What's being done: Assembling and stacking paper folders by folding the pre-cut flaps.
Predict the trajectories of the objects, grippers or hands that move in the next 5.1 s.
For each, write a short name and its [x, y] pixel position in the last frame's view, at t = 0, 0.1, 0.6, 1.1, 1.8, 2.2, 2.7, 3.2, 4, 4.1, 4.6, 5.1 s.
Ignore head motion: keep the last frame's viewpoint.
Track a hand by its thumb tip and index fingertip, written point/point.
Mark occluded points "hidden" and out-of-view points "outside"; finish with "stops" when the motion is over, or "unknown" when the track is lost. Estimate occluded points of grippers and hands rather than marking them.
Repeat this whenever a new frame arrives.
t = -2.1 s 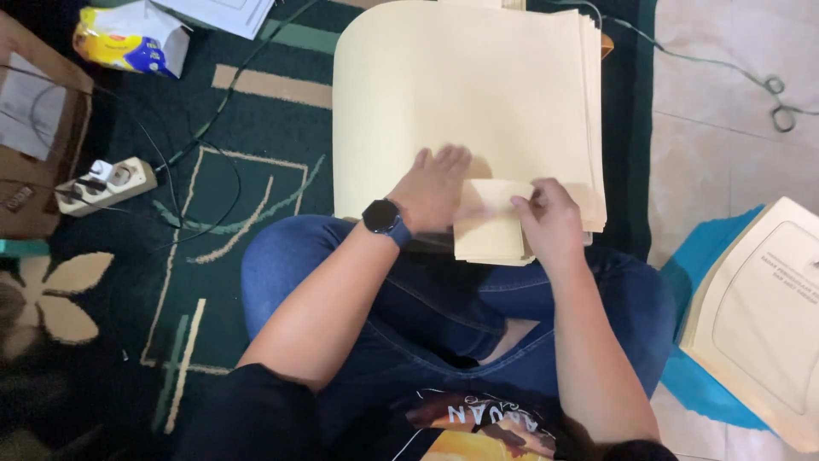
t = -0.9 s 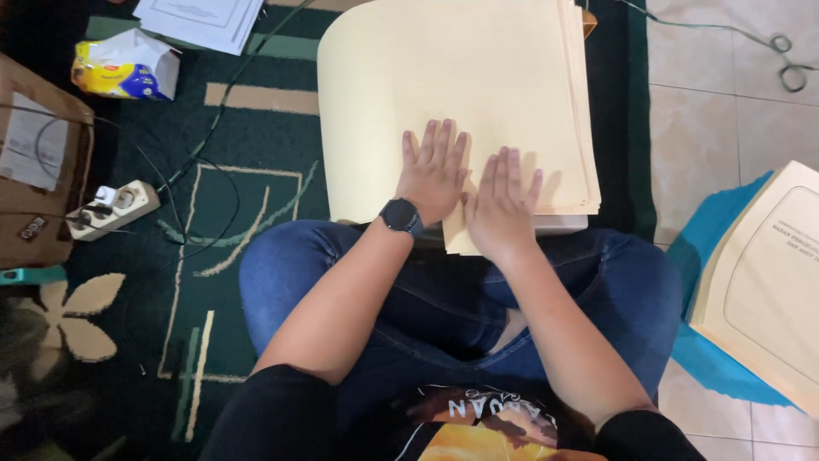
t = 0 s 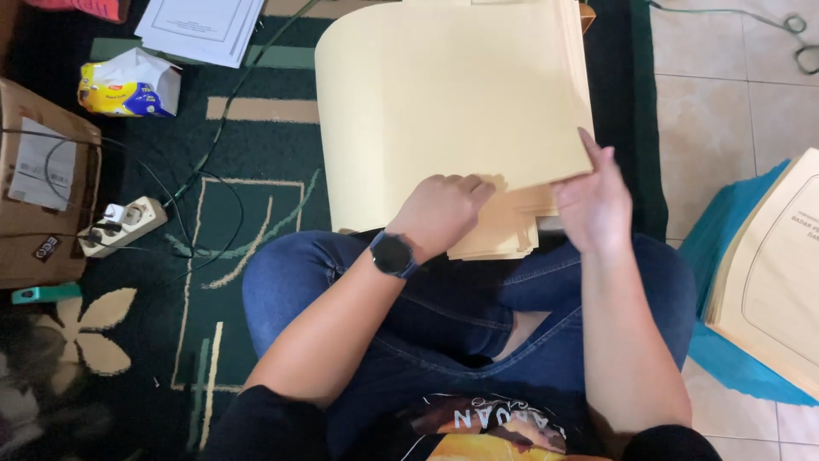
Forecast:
cream paper folder: [448, 109] [440, 104] [410, 121] [411, 123] [392, 132] [456, 117] [498, 156] [508, 159] [468, 141] [468, 139] [454, 128] [450, 140]
left hand: [471, 200]/[490, 186] [468, 212]/[484, 200] [506, 222]/[505, 175] [505, 227]/[513, 186] [497, 225]/[509, 197] [475, 224]/[522, 216] [447, 251]/[482, 253] [387, 172]/[398, 157] [382, 130]/[326, 86] [385, 130]/[347, 82] [440, 161]/[414, 122] [443, 159]/[399, 114]
right hand: [612, 150]/[581, 127] [588, 147]/[575, 124] [514, 187]/[515, 155] [517, 108]/[523, 72] [579, 72]/[579, 46] [622, 137]/[650, 94] [654, 123]/[657, 110] [639, 131]/[640, 108] [511, 152]/[524, 120] [504, 153]/[517, 118] [436, 141]/[425, 110] [489, 64]/[509, 28]

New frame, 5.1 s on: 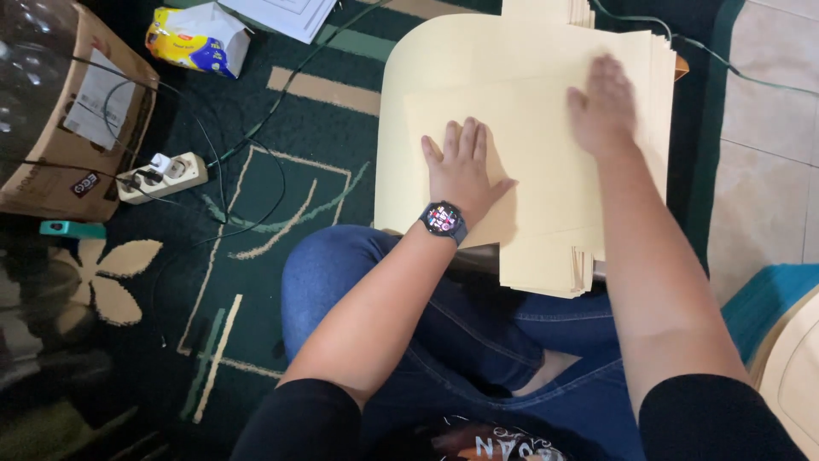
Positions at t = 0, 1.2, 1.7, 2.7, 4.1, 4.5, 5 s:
cream paper folder: [518, 160] [521, 163] [533, 165] [606, 145] outside outside outside
left hand: [511, 178]/[477, 124] [525, 245]/[529, 202] [527, 250]/[531, 198] [520, 159]/[543, 132] [792, 388]/[790, 350] [782, 395]/[774, 361] [743, 369]/[743, 332]
right hand: [575, 92]/[602, 60] [653, 201]/[672, 186] [703, 201]/[715, 183] [661, 207]/[655, 181] outside outside outside

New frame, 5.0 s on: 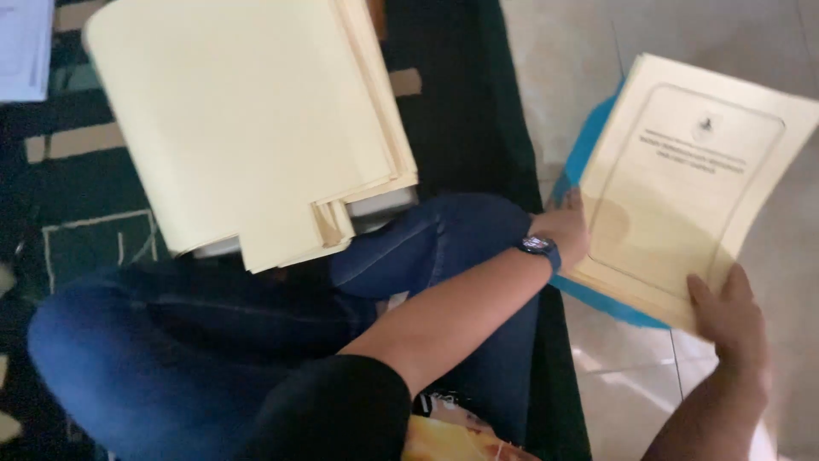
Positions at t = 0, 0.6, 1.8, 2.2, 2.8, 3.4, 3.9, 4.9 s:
cream paper folder: [678, 192] [635, 217] [619, 207] stops
cream paper folder: [243, 122] [243, 122] [274, 129] [264, 123] [269, 111] [291, 112] [287, 123] [292, 131]
left hand: [582, 224]/[574, 190] [470, 226]/[483, 222] [309, 261]/[306, 178] [317, 221]/[310, 188] [278, 169]/[268, 136] [340, 208]/[340, 174] [331, 223]/[327, 203] [363, 212]/[358, 164]
right hand: [697, 284]/[722, 277] [536, 233]/[551, 203] [324, 247]/[307, 195] [323, 206]/[324, 206] [310, 189]/[321, 148] [405, 137]/[431, 103] [384, 148]/[383, 121] [336, 63]/[335, 30]

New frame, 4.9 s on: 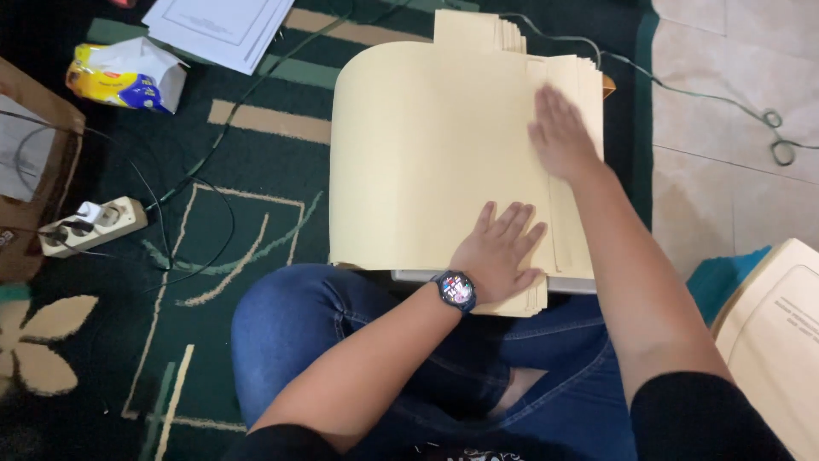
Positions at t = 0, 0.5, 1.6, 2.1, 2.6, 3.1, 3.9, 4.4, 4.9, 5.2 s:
cream paper folder: [445, 160] [448, 157] [515, 203] [483, 184] [482, 187] [481, 187] [464, 203] [660, 208] outside [815, 402]
left hand: [537, 271]/[538, 223] [544, 273]/[538, 227] [428, 180]/[439, 197] [461, 181]/[459, 136] [395, 111]/[370, 80] [440, 148]/[441, 120] [412, 278]/[434, 238] [524, 267]/[534, 246] [778, 377]/[782, 355] [727, 401]/[709, 357]
right hand: [533, 123]/[540, 94] [533, 143]/[540, 110] [625, 217]/[637, 202] [574, 206]/[586, 178] [489, 197]/[493, 155] [452, 170]/[452, 130] [596, 224]/[577, 207] [634, 274]/[654, 221] outside outside

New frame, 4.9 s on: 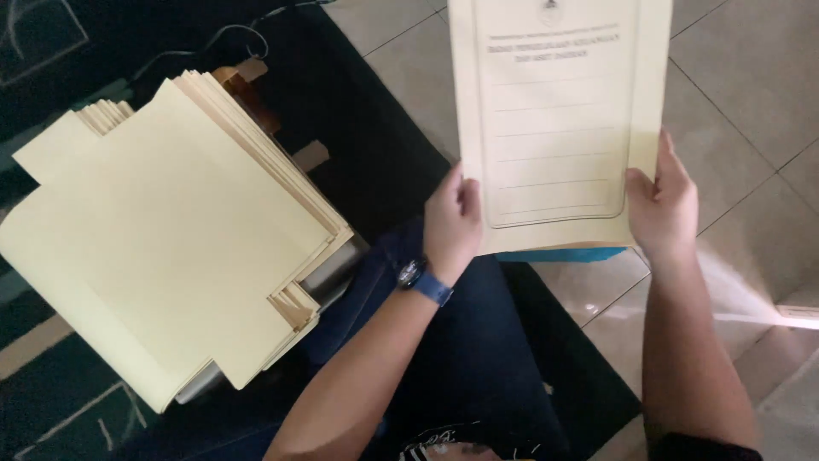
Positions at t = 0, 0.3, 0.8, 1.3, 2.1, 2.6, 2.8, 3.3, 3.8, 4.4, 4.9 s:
cream paper folder: [557, 113] [573, 143] [575, 146] [536, 155] stops
cream paper folder: [166, 243] [166, 243] [166, 243] [166, 243] [152, 264] [154, 250] [155, 249] [155, 253] [167, 243] [159, 267] [166, 252]
left hand: [473, 184]/[473, 159] [521, 202]/[494, 176] [511, 202]/[505, 184] [377, 266]/[384, 247] [255, 354]/[228, 314] [190, 315]/[177, 282] [192, 313]/[178, 280] [256, 320]/[223, 280] [210, 341]/[214, 325] [259, 333]/[246, 290] [262, 330]/[239, 290]
right hand: [638, 181]/[645, 124] [657, 192]/[659, 151] [640, 199]/[642, 189] [530, 209]/[538, 176] [260, 340]/[224, 300] [249, 361]/[221, 323] [256, 338]/[242, 298] [244, 333]/[233, 311] [326, 224]/[310, 205] [272, 280]/[255, 254] [158, 164]/[141, 127]

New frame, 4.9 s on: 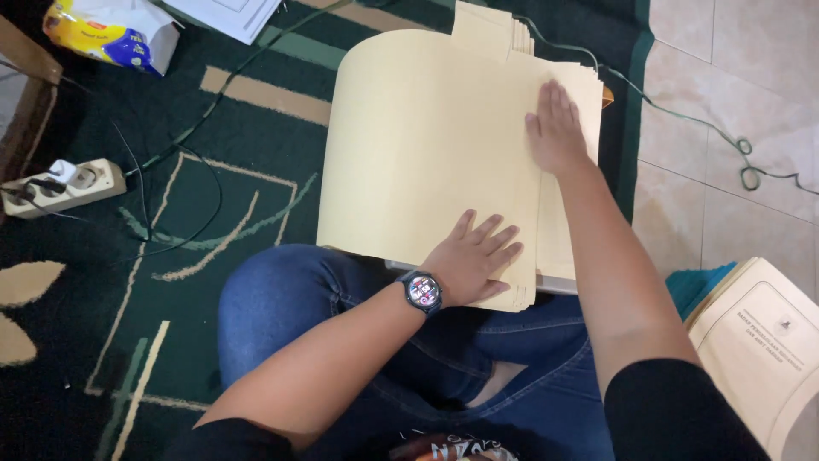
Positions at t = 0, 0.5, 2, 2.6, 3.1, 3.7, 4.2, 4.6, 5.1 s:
cream paper folder: [435, 154] [443, 158] [482, 203] [477, 198] [477, 195] [672, 262] outside [811, 425] [775, 418]
left hand: [505, 284]/[517, 244] [502, 277]/[523, 246] [413, 180]/[394, 133] [447, 198]/[442, 162] [439, 281]/[457, 212] [518, 280]/[535, 273] [736, 371]/[738, 344] [692, 405]/[699, 375] [672, 397]/[672, 371]
right hand: [534, 117]/[548, 88] [527, 211]/[532, 181] [577, 208]/[587, 190] [531, 156]/[553, 130] [551, 249]/[573, 219] [616, 287]/[633, 250] outside outside outside

